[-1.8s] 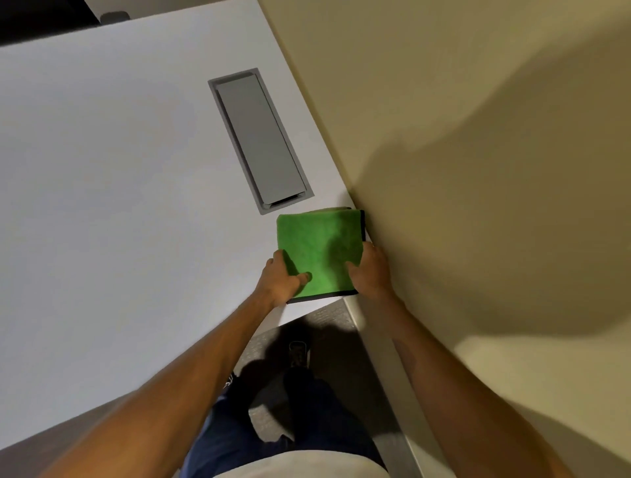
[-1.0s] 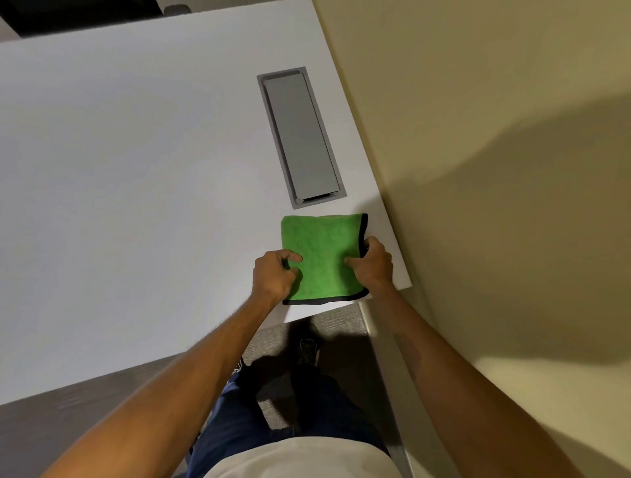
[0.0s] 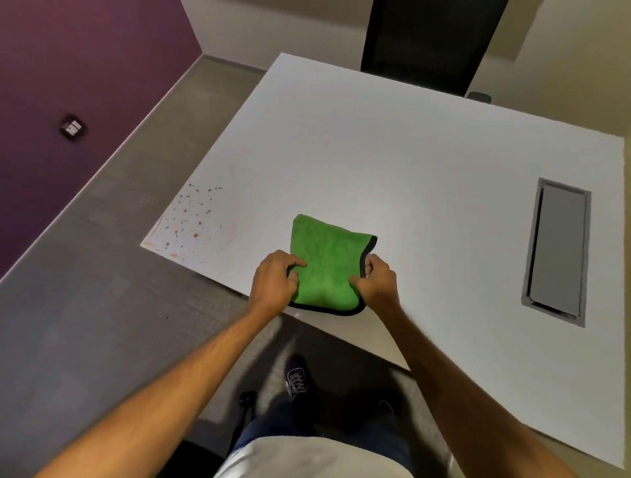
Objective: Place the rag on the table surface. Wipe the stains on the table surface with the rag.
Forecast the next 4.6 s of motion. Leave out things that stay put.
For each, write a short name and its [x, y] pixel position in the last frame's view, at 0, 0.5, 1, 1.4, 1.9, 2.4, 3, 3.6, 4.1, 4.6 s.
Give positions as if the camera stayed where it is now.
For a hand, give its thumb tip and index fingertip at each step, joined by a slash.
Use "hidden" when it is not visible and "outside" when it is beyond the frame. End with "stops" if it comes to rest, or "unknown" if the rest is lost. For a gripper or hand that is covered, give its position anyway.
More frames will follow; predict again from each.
green rag with black trim: [329, 266] [254, 248] [229, 248] [226, 251] [231, 251] [231, 196] [212, 182] [209, 237] [209, 217] [206, 192]
left hand: [292, 271]/[302, 263] [218, 257]/[226, 250] [198, 251]/[205, 240] [247, 281]/[245, 247] [251, 263]/[254, 239] [252, 197]/[251, 182] [227, 178]/[222, 175] [227, 251]/[223, 236] [233, 213]/[230, 199] [224, 181]/[219, 176]
right hand: [355, 283]/[366, 276] [286, 260]/[290, 253] [251, 261]/[256, 262] [279, 242]/[283, 245] [279, 246]/[289, 233] [277, 232]/[287, 217] [274, 228]/[285, 211] [270, 224]/[283, 209] [266, 209]/[273, 192] [262, 203]/[268, 186]

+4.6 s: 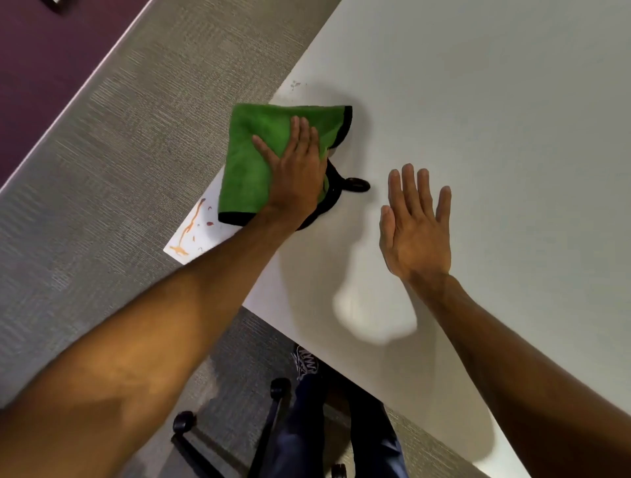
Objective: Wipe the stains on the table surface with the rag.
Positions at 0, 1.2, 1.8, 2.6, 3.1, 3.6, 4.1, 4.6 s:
green rag with black trim: [282, 164] [288, 124] [275, 183] [272, 153] [305, 245] [281, 142] [277, 246] [258, 169]
left hand: [321, 153]/[306, 136] [335, 98]/[315, 60] [326, 208]/[327, 169] [318, 143]/[301, 106] [343, 279]/[350, 233] [318, 135]/[305, 97] [311, 277]/[310, 236] [289, 169]/[285, 130]

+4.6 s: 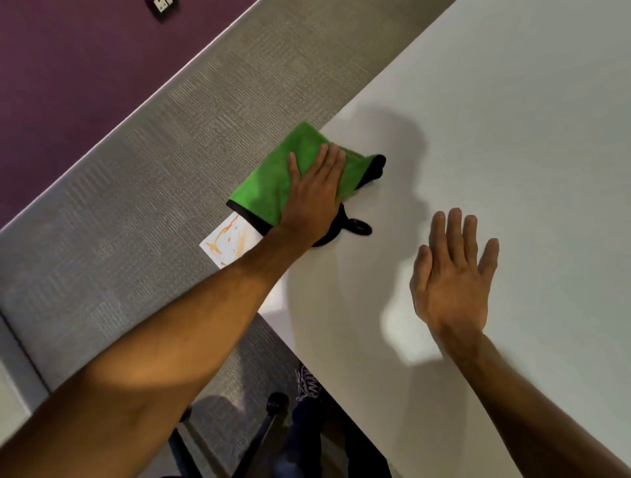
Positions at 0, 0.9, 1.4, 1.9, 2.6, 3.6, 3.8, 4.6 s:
green rag with black trim: [303, 185] [229, 244] [302, 249] [295, 185] [321, 211] [345, 161] [358, 105] [357, 221]
left hand: [332, 190]/[336, 153] [255, 237]/[229, 213] [332, 277]/[329, 233] [329, 191]/[323, 157] [358, 221]/[358, 177] [361, 176]/[375, 138] [374, 111]/[384, 73] [382, 228]/[390, 200]

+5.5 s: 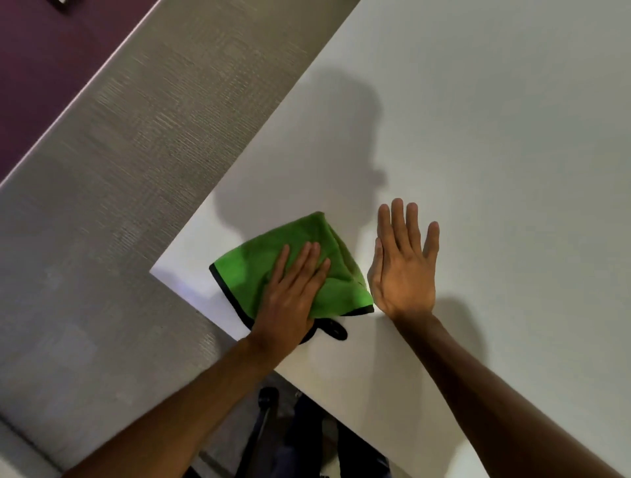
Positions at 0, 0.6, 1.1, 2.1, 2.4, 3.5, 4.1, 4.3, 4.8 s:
green rag with black trim: [291, 276] [300, 99] [323, 130] [333, 136] [317, 210] [253, 290] [231, 309] [202, 286] [187, 279]
left hand: [317, 292]/[322, 256] [315, 100]/[319, 64] [336, 161]/[365, 125] [361, 160]/[364, 114] [347, 241]/[354, 199] [289, 304]/[262, 264] [247, 314]/[220, 285] [219, 291]/[189, 262] [199, 274]/[169, 252]
right hand: [384, 243]/[394, 208] [389, 244]/[397, 211] [383, 245]/[393, 207] [383, 245]/[393, 207] [380, 249]/[391, 211] [389, 244]/[391, 211] [381, 245]/[388, 209] [371, 246]/[389, 209] [271, 262]/[273, 222]

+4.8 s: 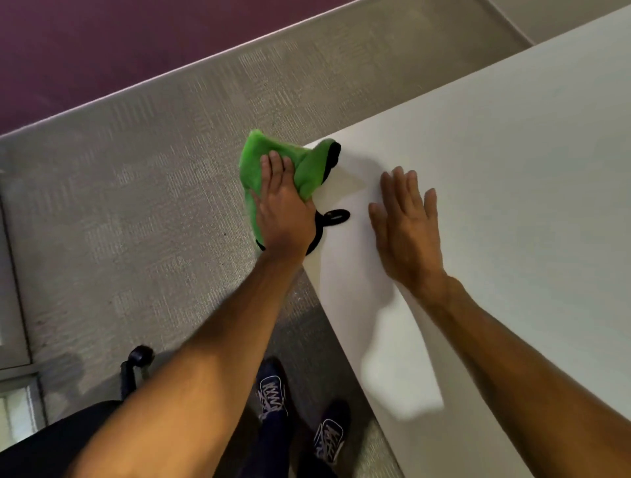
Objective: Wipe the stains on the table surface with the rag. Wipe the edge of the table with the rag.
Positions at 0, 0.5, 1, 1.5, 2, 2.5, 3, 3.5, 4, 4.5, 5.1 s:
green rag with black trim: [284, 189] [305, 229] [306, 228] [300, 217] [239, 310] [331, 318] [266, 188] [336, 336] [289, 223] [262, 193] [223, 160]
left hand: [298, 190]/[283, 158] [316, 258]/[302, 212] [318, 235]/[307, 199] [305, 242]/[296, 201] [248, 296]/[240, 306] [333, 325]/[329, 322] [265, 185]/[260, 190] [356, 346]/[321, 314] [291, 228]/[270, 207] [262, 183]/[263, 187] [234, 154]/[228, 152]
right hand: [377, 204]/[391, 174] [361, 214]/[364, 183] [361, 214]/[365, 180] [362, 213]/[362, 183] [353, 213]/[360, 184] [359, 212]/[358, 182] [356, 213]/[358, 183] [361, 212]/[359, 182] [358, 212]/[361, 181] [354, 211]/[360, 180] [349, 204]/[359, 182]

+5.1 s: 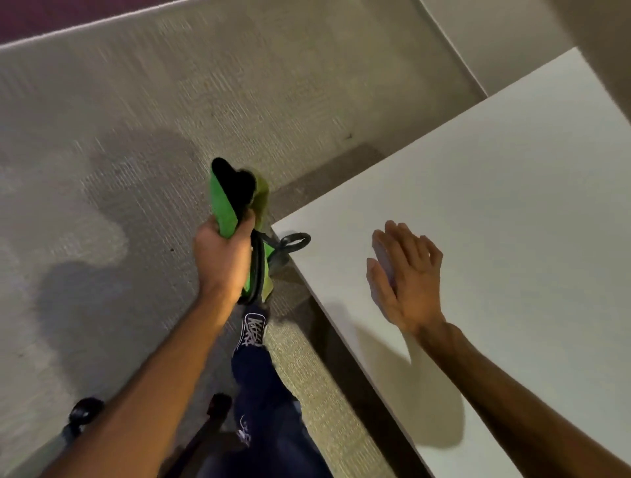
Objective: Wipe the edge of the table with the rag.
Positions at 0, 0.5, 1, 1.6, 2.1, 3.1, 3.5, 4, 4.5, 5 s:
green rag with black trim: [243, 225] [239, 168] [261, 151] [290, 160] [321, 155] [300, 196] [336, 169] [261, 216] [331, 184] [285, 198]
left hand: [252, 213]/[252, 217] [252, 160]/[253, 157] [276, 148]/[278, 150] [303, 158]/[294, 159] [335, 145]/[338, 144] [282, 217]/[304, 198] [323, 180]/[328, 178] [243, 238]/[268, 216] [312, 187]/[339, 173] [261, 216]/[264, 214]
right hand: [375, 257]/[380, 232] [353, 211]/[377, 186] [350, 204]/[379, 194] [350, 205]/[376, 198] [368, 210]/[397, 205] [367, 206]/[397, 202] [369, 208]/[398, 204] [366, 207]/[397, 203] stops

